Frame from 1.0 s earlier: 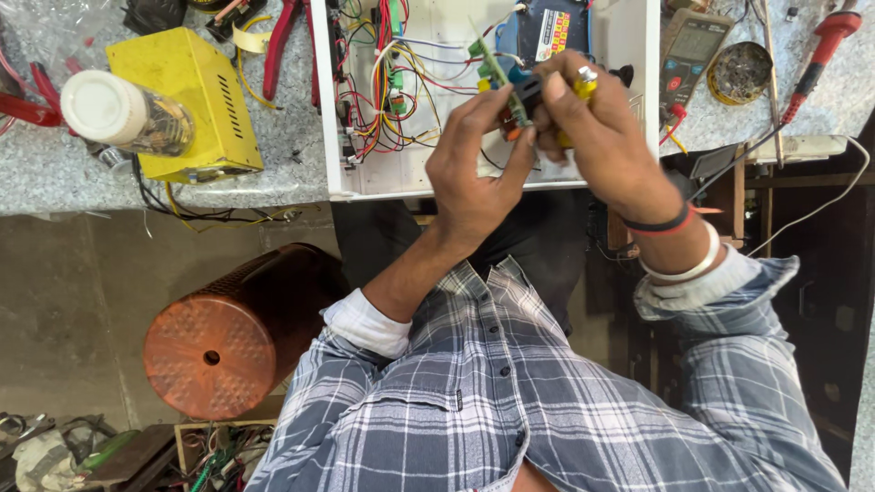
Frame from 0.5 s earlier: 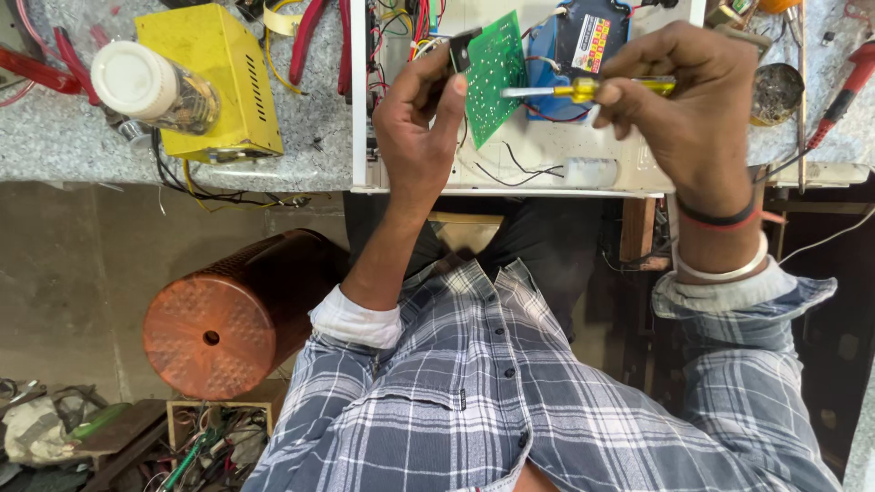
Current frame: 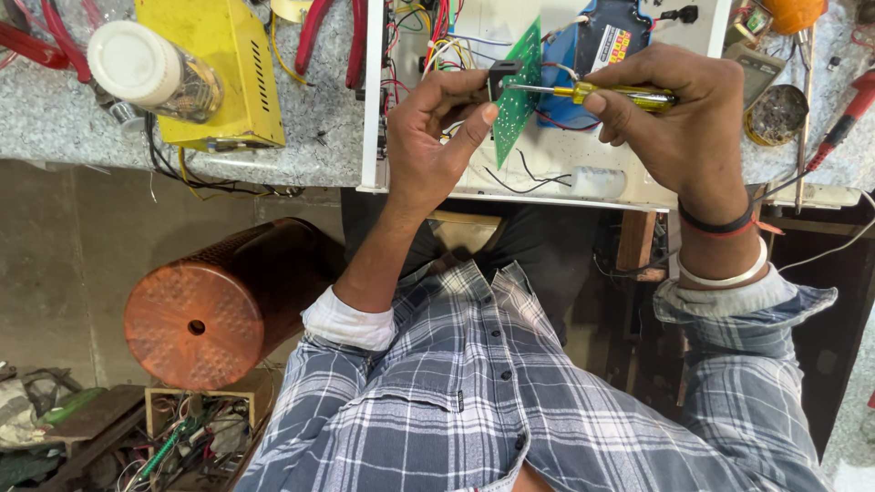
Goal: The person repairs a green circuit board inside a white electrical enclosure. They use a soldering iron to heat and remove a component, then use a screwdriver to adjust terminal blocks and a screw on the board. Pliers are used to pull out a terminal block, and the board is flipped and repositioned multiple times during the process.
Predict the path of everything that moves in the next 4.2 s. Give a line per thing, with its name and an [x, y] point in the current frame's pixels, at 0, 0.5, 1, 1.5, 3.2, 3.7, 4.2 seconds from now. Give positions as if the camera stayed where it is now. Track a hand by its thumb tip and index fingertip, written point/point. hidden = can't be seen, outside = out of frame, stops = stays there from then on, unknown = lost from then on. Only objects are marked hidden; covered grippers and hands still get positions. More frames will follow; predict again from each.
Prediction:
green circuit board: [515, 93] [517, 95] [523, 98] [527, 96] [579, 77] [583, 77] [590, 76]
yellow-handled screwdriver: [595, 94] [596, 93] [596, 111] [611, 119] [677, 22] [684, 22] [697, 13]
left hand: [494, 112]/[485, 78] [491, 108]/[490, 88] [503, 104]/[502, 100] [512, 112]/[508, 110] unknown
right hand: [590, 93]/[597, 87] [592, 100]/[600, 82] [602, 124]/[593, 120] [612, 137]/[598, 108] [641, 53]/[641, 44] [651, 50]/[646, 50] [666, 42]/[654, 50]

